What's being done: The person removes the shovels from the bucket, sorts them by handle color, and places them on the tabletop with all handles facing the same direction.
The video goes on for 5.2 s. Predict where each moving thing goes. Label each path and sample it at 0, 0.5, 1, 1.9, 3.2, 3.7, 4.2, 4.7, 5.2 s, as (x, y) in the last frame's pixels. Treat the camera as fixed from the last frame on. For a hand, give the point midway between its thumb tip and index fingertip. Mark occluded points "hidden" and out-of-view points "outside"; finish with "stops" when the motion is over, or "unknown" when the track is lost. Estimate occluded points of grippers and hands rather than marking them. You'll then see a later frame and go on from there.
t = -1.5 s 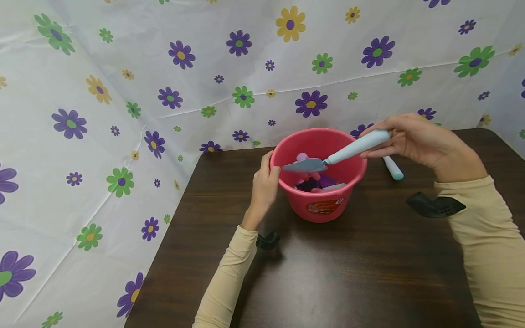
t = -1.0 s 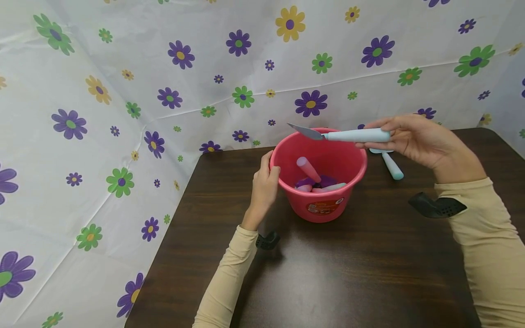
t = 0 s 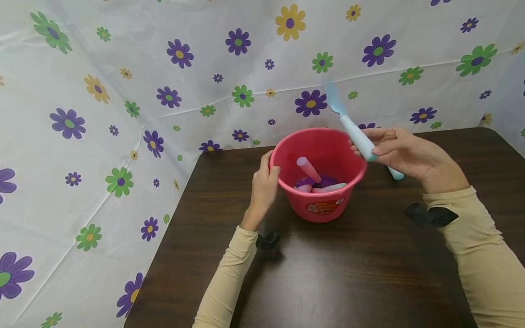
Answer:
light blue toy shovel: (349, 125) (355, 131) (354, 131) (365, 123) (374, 121) (377, 123) (382, 126) (385, 127) (390, 128)
right hand: (366, 140) (367, 141) (368, 138) (376, 130) (389, 131) (392, 130) (397, 132) (402, 137) (405, 138)

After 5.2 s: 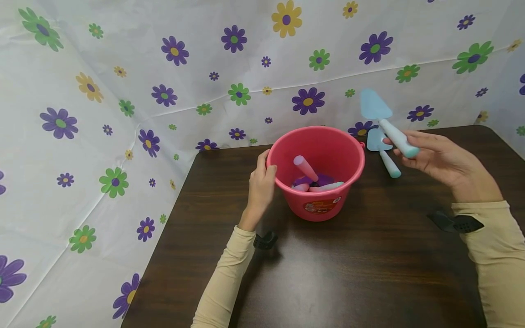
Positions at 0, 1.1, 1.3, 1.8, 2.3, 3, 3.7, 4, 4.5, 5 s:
light blue toy shovel: (387, 126) (398, 128) (402, 129) (406, 131) (412, 133) (417, 135) (420, 140) stops
right hand: (403, 136) (416, 138) (420, 137) (423, 141) (428, 142) (433, 145) (435, 148) stops

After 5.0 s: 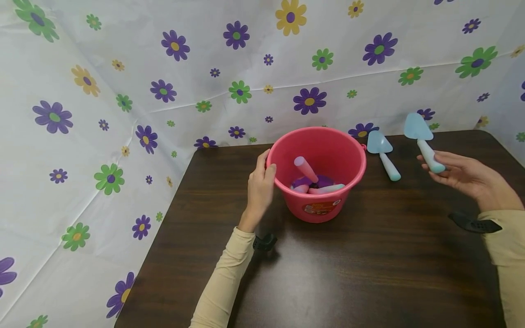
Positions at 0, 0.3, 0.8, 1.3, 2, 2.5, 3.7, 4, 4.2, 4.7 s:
light blue toy shovel: (422, 144) (422, 145) (420, 145) (417, 147) (416, 148) (414, 150) (413, 154) stops
right hand: (435, 153) (434, 153) (432, 152) (429, 153) (427, 155) (426, 157) stops

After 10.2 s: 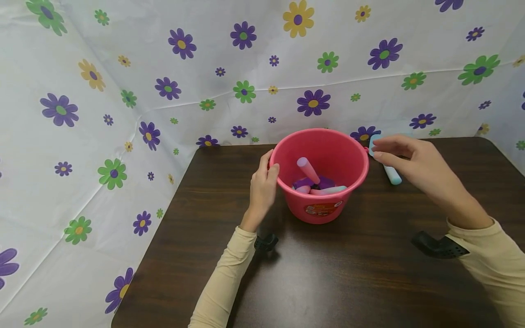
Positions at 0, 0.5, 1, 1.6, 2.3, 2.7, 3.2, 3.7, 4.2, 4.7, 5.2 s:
right hand: (376, 149) (362, 156) (349, 164) (336, 171) (322, 179) (316, 184) (311, 188) (308, 191) (309, 191) stops

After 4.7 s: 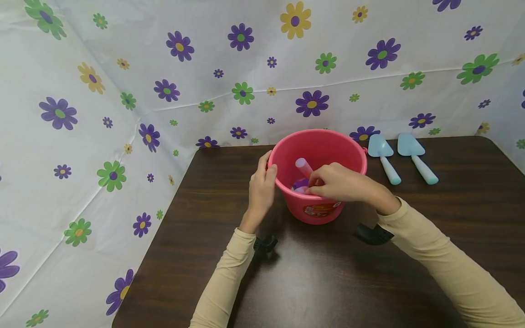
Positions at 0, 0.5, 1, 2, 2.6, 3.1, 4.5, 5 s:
right hand: (307, 193) (308, 196) (308, 198) (306, 198) (306, 198) (309, 198) (310, 181) (310, 178)

